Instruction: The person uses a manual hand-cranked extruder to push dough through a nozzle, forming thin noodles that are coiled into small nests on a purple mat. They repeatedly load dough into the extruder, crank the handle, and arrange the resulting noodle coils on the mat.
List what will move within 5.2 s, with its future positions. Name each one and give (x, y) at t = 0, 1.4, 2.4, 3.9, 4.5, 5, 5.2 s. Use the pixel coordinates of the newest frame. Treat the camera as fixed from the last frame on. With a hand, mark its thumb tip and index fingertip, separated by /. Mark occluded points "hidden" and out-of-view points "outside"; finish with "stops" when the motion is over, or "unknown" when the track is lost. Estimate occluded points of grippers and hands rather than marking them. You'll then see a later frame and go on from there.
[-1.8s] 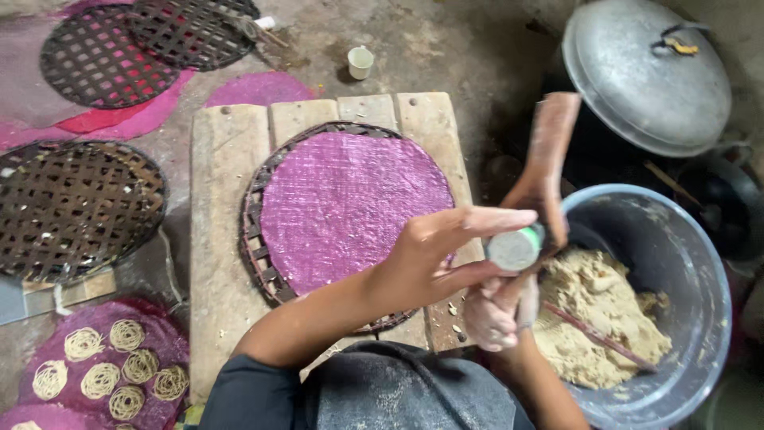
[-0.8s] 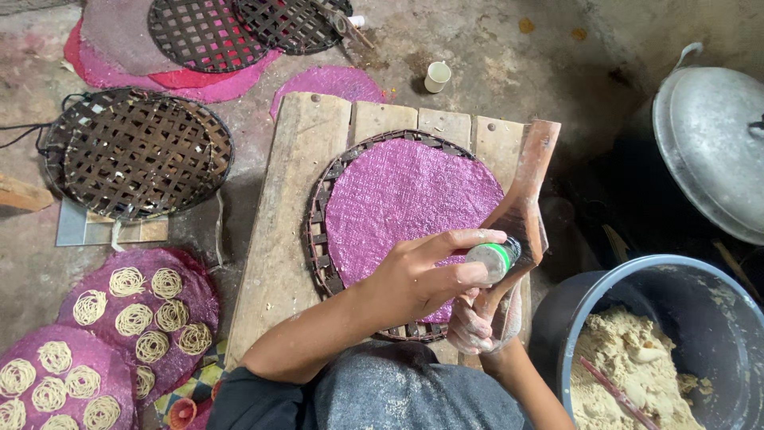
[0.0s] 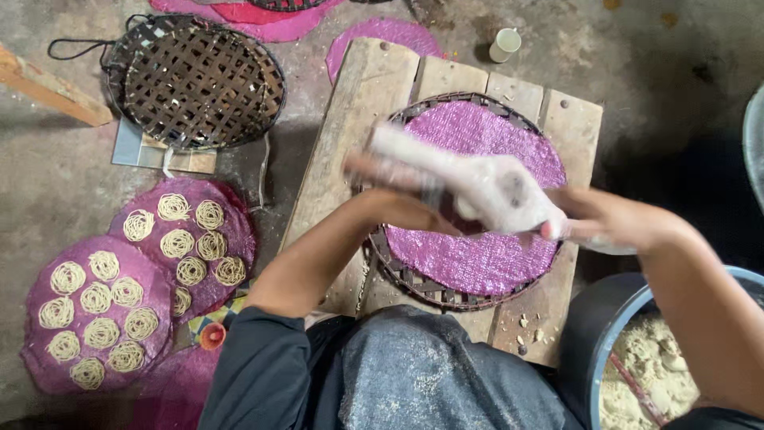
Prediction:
wooden press half with barrel and nozzle: (448, 205) (438, 193) (450, 172) (454, 125) (510, 136) (558, 171) (441, 251)
wooden press half with plunger: (501, 193) (456, 177) (478, 155) (471, 109) (544, 132) (593, 168) (488, 251)
round purple mat: (472, 203) (472, 203) (472, 203) (472, 203) (471, 200) (461, 196) (459, 193)
round dark woven tray: (462, 203) (462, 203) (462, 203) (462, 203) (463, 203) (455, 192) (459, 188)
coiled noodle nest: hidden (412, 208) (412, 208) (412, 208) (412, 208) (408, 158) (439, 125)
coiled noodle nest: hidden hidden hidden (423, 157) (422, 157) (449, 129) (485, 139)
left hand: (467, 240)/(483, 218) (335, 114)/(366, 133) (427, 158)/(422, 141) (398, 61)/(445, 91) (403, 244)/(396, 226) (356, 217)/(370, 196) (420, 288)/(464, 282)
right hand: (543, 231)/(510, 190) (486, 193)/(495, 214) (512, 177)/(497, 210) (495, 124)/(491, 129) (568, 166)/(537, 187) (573, 226)/(564, 230) (504, 295)/(507, 265)

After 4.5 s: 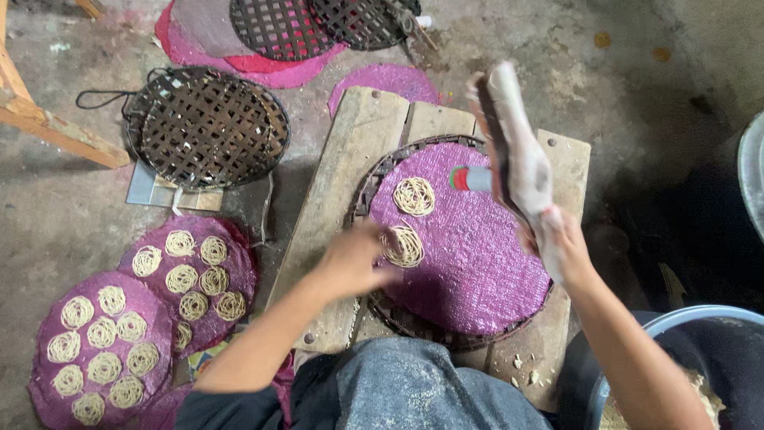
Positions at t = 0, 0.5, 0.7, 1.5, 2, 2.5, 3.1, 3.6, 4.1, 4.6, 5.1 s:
wooden press half with barrel and nozzle: (495, 177) (544, 210) (424, 293) (366, 284) (414, 234) (431, 222) (447, 239) (420, 237) (419, 233) (489, 268) (474, 267)
wooden press half with plunger: (528, 173) (577, 207) (470, 294) (494, 403) (514, 206) (493, 182) (512, 201) (480, 194) (477, 189) (559, 244) (546, 242)
round purple mat: (460, 239) (452, 233) (444, 233) stops
round dark woven tray: (451, 241) (446, 230) stops
small roll of dough: hidden hidden hidden hidden hidden (615, 357) (607, 353) (595, 353) (583, 353) (596, 359) (599, 337)
coiled noodle nest: (403, 246) (401, 196) (434, 166) stops
coiled noodle nest: (414, 196) (440, 168) (481, 182) stops
left hand: (395, 282)/(388, 264) (350, 254)/(363, 234) (398, 334)/(440, 328) (366, 314)/(385, 280) (419, 263)/(427, 261) (455, 247)/(455, 239) (468, 266)/(469, 258) (445, 261)/(447, 257) (446, 256)/(447, 244) (506, 299)/(507, 283) (491, 300)/(498, 286)
right hand: (551, 207)/(525, 225) (561, 264)/(554, 267) (491, 336)/(495, 305) (536, 406)/(527, 375) (561, 221)/(569, 189) (663, 399)/(666, 388) (616, 365)/(617, 351) (601, 328)/(595, 317) (620, 336)/(570, 327) (631, 360)/(601, 330) (633, 327)/(589, 307)

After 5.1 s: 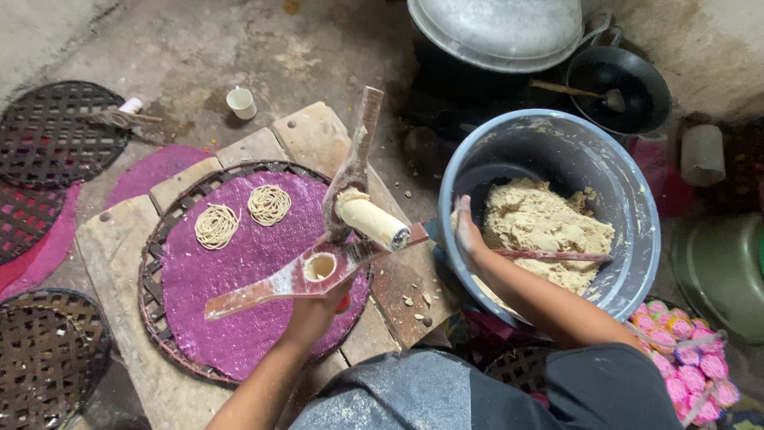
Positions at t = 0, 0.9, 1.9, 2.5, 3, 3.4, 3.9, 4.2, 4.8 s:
wooden press half with barrel and nozzle: (320, 269) (322, 261) (318, 249) (293, 288) (264, 291) (256, 289) (286, 296) (280, 361) (266, 310)
wooden press half with plunger: (349, 201) (347, 194) (339, 178) (295, 205) (253, 211) (236, 211) (281, 257) (317, 322) (339, 261)
small roll of dough: (455, 220) (445, 206) (485, 233) (274, 282) (236, 311) (229, 307) hidden hidden hidden
left hand: (353, 279)/(352, 263) (355, 277)/(356, 262) (348, 263)/(350, 249) (319, 285)/(276, 246) (289, 292)/(230, 256) (281, 281)/(225, 255) (324, 313)/(325, 284) (308, 360)/(290, 331) (288, 335)/(280, 309)
right hand: (465, 193)/(439, 203) (465, 172)/(451, 174) (490, 235)/(485, 218) (305, 273)/(285, 234) (266, 298)/(244, 299) (289, 288)/(243, 300) (302, 239)/(254, 184) (324, 357)/(291, 323) (387, 307)/(348, 282)

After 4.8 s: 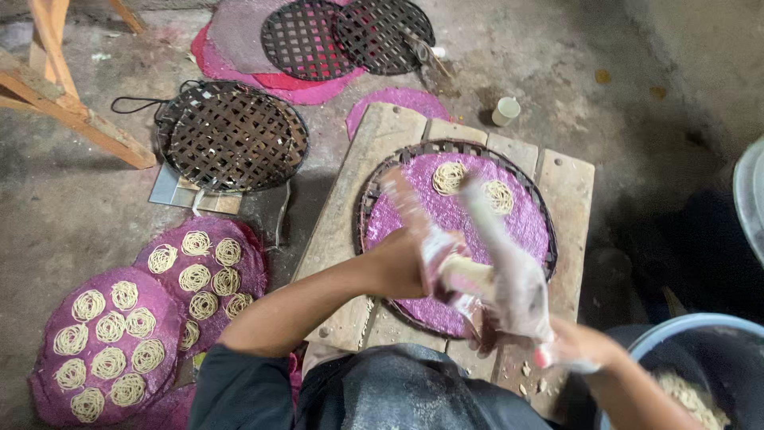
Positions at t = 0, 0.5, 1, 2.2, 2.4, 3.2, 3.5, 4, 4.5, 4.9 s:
wooden press half with barrel and nozzle: (442, 263) (508, 238) (424, 283) (434, 239) (433, 225) (439, 215) (445, 198) (456, 288) stops
wooden press half with plunger: (519, 287) (581, 279) (487, 263) (462, 218) (463, 206) (474, 203) (479, 190) (497, 268) (488, 273) (482, 275)
round purple mat: (457, 241) (456, 243) (467, 254) (467, 254) (467, 254) (467, 254) (468, 257) (466, 251) stops
coiled noodle nest: (450, 178) (450, 177) (426, 207) stops
coiled noodle nest: (495, 197) (491, 196) (469, 192) stops
left hand: (450, 295)/(460, 273) (380, 174)/(378, 163) (336, 179)/(402, 164) (369, 153)/(385, 146) (366, 137)/(384, 132) (390, 156)/(418, 170) (409, 217)/(410, 193) (379, 194)/(424, 178) (387, 200)/(408, 207) (381, 197)/(402, 206)
right hand: (539, 358)/(495, 304) (541, 353)/(513, 283) (525, 298)/(462, 326) (503, 239)/(487, 262) (499, 236)/(497, 244) (507, 227)/(491, 241) (502, 218)/(488, 229) (531, 285)/(496, 312) (520, 295)/(516, 324) (512, 295)/(507, 324)

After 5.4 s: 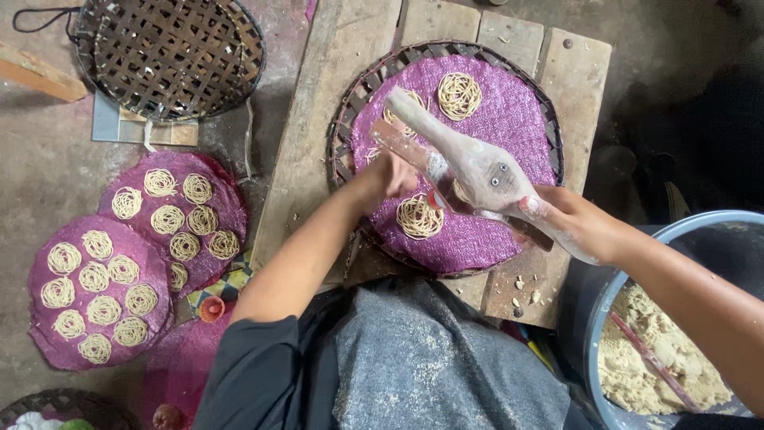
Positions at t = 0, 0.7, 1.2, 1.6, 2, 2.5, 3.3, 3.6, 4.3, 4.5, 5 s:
wooden press half with barrel and nozzle: (451, 185) (456, 201) (445, 153) (447, 136) (466, 123) (469, 116) (505, 117) (507, 117) (514, 100) (521, 101) (538, 96)
wooden press half with plunger: (492, 176) (498, 184) (477, 140) (477, 120) (498, 106) (503, 110) (534, 103) (536, 102) (545, 84) (553, 89) (572, 88)
left hand: (407, 130)/(424, 142) (363, 101)/(421, 84) (367, 49)/(390, 67) (364, 25)/(392, 49) (384, 13)/(418, 23) (442, 127)/(447, 102) outside/(470, 11) outside/(470, 25) outside (492, 22)/(521, 69) (471, 104)/(478, 80)
right hand: (527, 199)/(510, 203) (541, 204)/(498, 237) (509, 163)/(505, 197) (508, 145)/(507, 179) (529, 130)/(522, 149) (531, 135)/(519, 134) (555, 126)/(548, 156) (561, 119)/(552, 152) (569, 102)/(554, 119) (581, 103)/(558, 122) (598, 114)/(570, 124)

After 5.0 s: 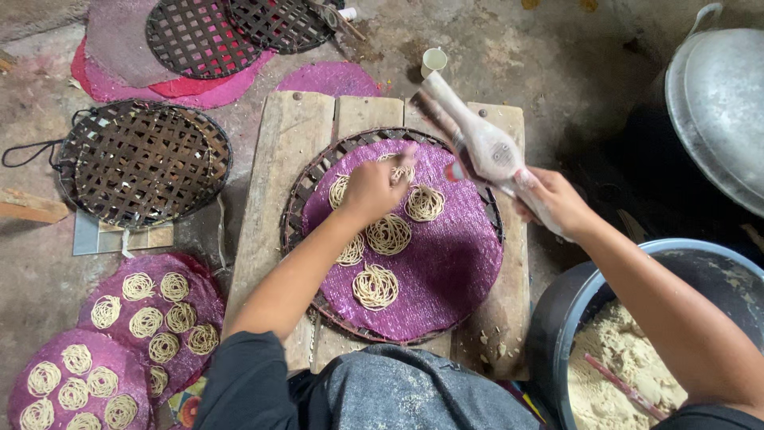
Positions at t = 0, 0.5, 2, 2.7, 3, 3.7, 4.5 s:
wooden press half with barrel and nozzle: (468, 161) (445, 148) (498, 141) (597, 257) (587, 257) (605, 261) (405, 333)
wooden press half with plunger: (494, 152) (462, 133) (524, 136) (623, 263) (615, 265) (634, 270) (448, 328)
coiled noodle nest: (341, 191) (341, 191) (341, 191) (341, 191) (341, 191) (347, 196) (400, 182)
coiled noodle nest: (399, 168) (399, 168) hidden hidden hidden (393, 173) (447, 209)
coiled noodle nest: (349, 248) (349, 248) (349, 248) (349, 248) (349, 248) (341, 244) (356, 199)
coiled noodle nest: (375, 287) (375, 287) (375, 287) (375, 287) (375, 287) (376, 285) (338, 245)
coiled noodle nest: (424, 203) (424, 203) (424, 203) (424, 203) (424, 203) (424, 203) (436, 251)
coiled noodle nest: hidden hidden (436, 166) (438, 167) (438, 168) (436, 170) (476, 248)
left hand: (409, 177)/(413, 155) (371, 48)/(396, 77) (423, 146)/(438, 110) (420, 174)/(434, 165) (424, 170)/(436, 166) (322, 283)/(290, 248) (431, 332)/(436, 298)
right hand: (520, 172)/(503, 180) (486, 147)/(485, 163) (542, 162)/(522, 168) (632, 310)/(575, 297) (626, 311)/(572, 304) (623, 318)/(578, 302) (470, 370)/(484, 331)

